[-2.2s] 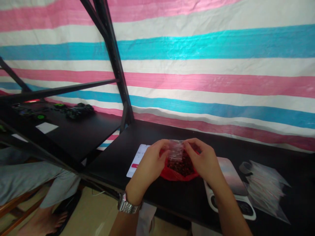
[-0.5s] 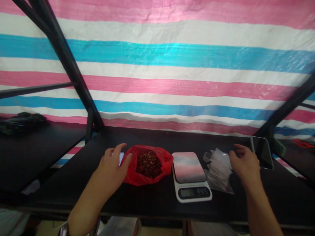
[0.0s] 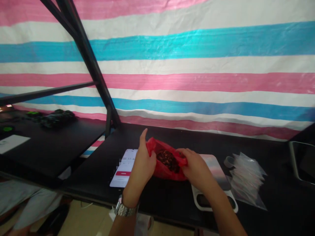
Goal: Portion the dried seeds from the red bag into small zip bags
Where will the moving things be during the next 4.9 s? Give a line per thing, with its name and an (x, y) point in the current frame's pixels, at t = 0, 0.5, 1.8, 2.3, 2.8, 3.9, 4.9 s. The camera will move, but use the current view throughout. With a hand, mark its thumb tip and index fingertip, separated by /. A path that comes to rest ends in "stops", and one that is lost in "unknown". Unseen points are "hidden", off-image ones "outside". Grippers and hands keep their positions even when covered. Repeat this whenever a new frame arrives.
red plastic bag of dried seeds: (166, 161) (163, 154) stops
left hand: (152, 151)/(146, 129) (145, 147)/(148, 136) (209, 190)/(218, 175) (210, 203)/(221, 174) (200, 171)/(210, 173) (183, 184)/(192, 189) (190, 185)/(200, 190)
right hand: (184, 165)/(173, 152) (182, 141)/(181, 137) (241, 160)/(243, 156) (250, 168)/(248, 157) (221, 193)/(216, 199) (222, 194)/(213, 193) (236, 196)/(227, 195)

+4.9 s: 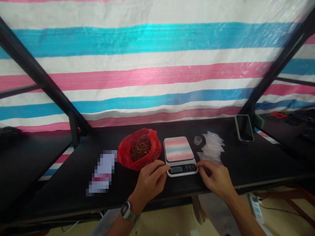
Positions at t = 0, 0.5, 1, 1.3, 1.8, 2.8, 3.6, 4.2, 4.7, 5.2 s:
small clear zip bag: (213, 144) (213, 144) (213, 144) (213, 144) (213, 144) (212, 144) (185, 164) (150, 190) (138, 175) (140, 175)
small clear plastic cup: (198, 140) (198, 140) (198, 140) (198, 140) (198, 140) (198, 140) (198, 140) (198, 140) (198, 141) (137, 160)
left hand: (163, 167)/(171, 168) (160, 163)/(167, 163) (158, 163)/(166, 163) (156, 164)/(163, 164) (143, 164)/(151, 164) (159, 157)/(167, 157) (189, 185)/(182, 162) (145, 207)/(160, 185) (121, 163)/(138, 156) (127, 161)/(136, 154)
right hand: (201, 165)/(196, 167) (199, 166)/(194, 168) (197, 167)/(194, 169) (198, 167)/(194, 168) (197, 167)/(194, 166) (211, 152)/(208, 149) (180, 174)/(176, 182) (135, 194)/(134, 206) (196, 140)/(199, 137) (136, 167)/(131, 157)

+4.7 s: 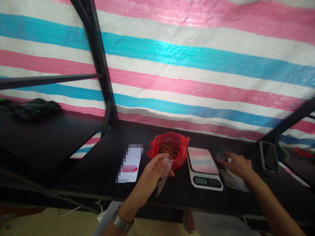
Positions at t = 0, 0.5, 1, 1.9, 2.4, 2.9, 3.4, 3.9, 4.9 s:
small clear zip bag: (164, 176) (165, 175) (168, 178) (158, 163) (166, 167) (165, 164) (170, 163) (166, 158) (161, 154)
small clear plastic cup: (221, 157) (181, 160) (179, 178) (178, 157) (177, 151) (171, 153) (173, 148) (173, 144) (167, 144)
left hand: (167, 159)/(170, 156) (168, 159)/(169, 154) (165, 165)/(176, 162) (165, 161)/(162, 154) (173, 166)/(167, 156) (172, 163)/(169, 156) (173, 163)/(170, 151) (172, 153)/(165, 145) (163, 148)/(159, 142)
right hand: (220, 155)/(222, 154) (181, 166)/(176, 156) (180, 186)/(169, 172) (176, 147)/(171, 148) (176, 151)/(173, 147) (169, 152)/(167, 154) (175, 144)/(171, 145) (176, 147)/(172, 139) (167, 145)/(167, 141)

